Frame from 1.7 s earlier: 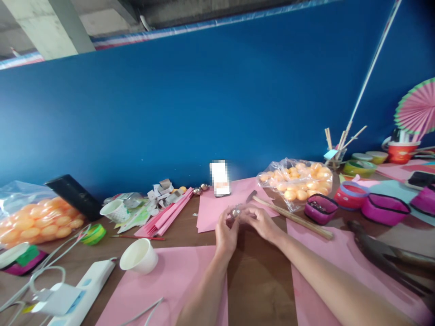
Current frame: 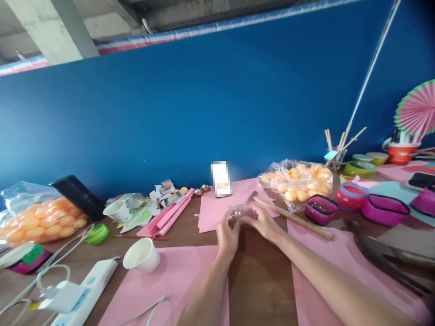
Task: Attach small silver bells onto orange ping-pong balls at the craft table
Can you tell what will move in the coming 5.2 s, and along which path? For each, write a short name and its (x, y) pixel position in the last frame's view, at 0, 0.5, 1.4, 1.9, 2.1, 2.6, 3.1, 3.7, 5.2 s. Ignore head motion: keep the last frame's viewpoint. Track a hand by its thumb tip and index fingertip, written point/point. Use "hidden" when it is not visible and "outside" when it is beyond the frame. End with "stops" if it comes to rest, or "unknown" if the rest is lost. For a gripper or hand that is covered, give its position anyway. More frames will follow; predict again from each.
orange ball with silver bells: (237, 214) (237, 214) (237, 213) (237, 213) (237, 213) (238, 215) (238, 215) (237, 213) (224, 212)
small hammer with light wooden handle: (291, 216) (291, 216) (291, 216) (291, 216) (291, 216) (291, 216) (291, 216) (291, 216) (273, 225)
left hand: (241, 220)/(239, 207) (242, 221)/(240, 207) (236, 214)/(236, 207) (235, 213)/(239, 209) (235, 214)/(238, 208) (240, 216)/(238, 210) (240, 215)/(243, 210) (240, 215)/(238, 206) (218, 211)/(221, 211)

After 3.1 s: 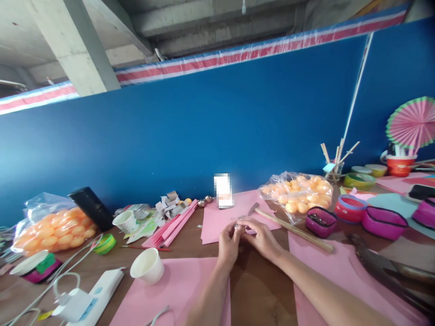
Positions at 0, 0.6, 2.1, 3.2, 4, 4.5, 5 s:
orange ball with silver bells: (239, 226) (239, 224) (226, 224) stops
small hammer with light wooden handle: (292, 227) (292, 227) (272, 236) (269, 233) stops
left hand: (241, 226)/(244, 221) (241, 226)/(239, 217) (220, 222)/(223, 222) stops
right hand: (243, 232)/(238, 222) (246, 228)/(241, 216) (251, 225)/(246, 220) (250, 225)/(245, 215) (251, 228)/(240, 217) stops

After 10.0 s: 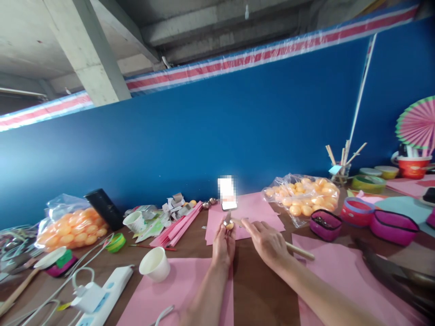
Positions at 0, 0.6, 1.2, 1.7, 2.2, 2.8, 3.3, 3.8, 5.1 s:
orange ball with silver bells: (229, 225) (228, 224) (229, 225) (230, 224) (228, 224) (229, 225) (232, 226) (233, 226) (240, 225)
small hammer with light wooden handle: (270, 238) (271, 236) (270, 237) (292, 231) stops
left hand: (225, 224)/(224, 218) (224, 223)/(225, 219) (226, 224)/(225, 219) (226, 223)/(228, 221) (223, 223)/(228, 223) (224, 223)/(229, 223) (227, 223)/(230, 224) (228, 223)/(231, 223) (236, 225)/(239, 222)
right hand: (255, 229)/(244, 218) (256, 228)/(245, 217) (254, 229)/(243, 218) (275, 219)/(264, 211) (276, 220)/(268, 215) (255, 225)/(248, 221) (254, 226)/(255, 232) (257, 223)/(253, 223) (249, 227)/(247, 229)

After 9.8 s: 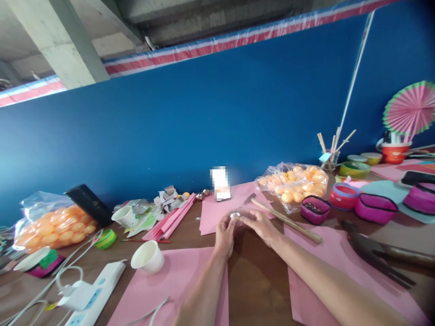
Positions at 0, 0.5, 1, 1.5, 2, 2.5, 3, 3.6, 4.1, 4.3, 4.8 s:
left hand: (236, 217)/(235, 208) (237, 217)/(237, 208) (239, 217)/(243, 213) (236, 216)/(241, 214) (233, 215)/(238, 214) (233, 216)/(241, 218) (236, 216)/(242, 217) (229, 215)/(237, 212) (236, 217)/(235, 207) (237, 218)/(235, 207) (233, 215)/(240, 212)

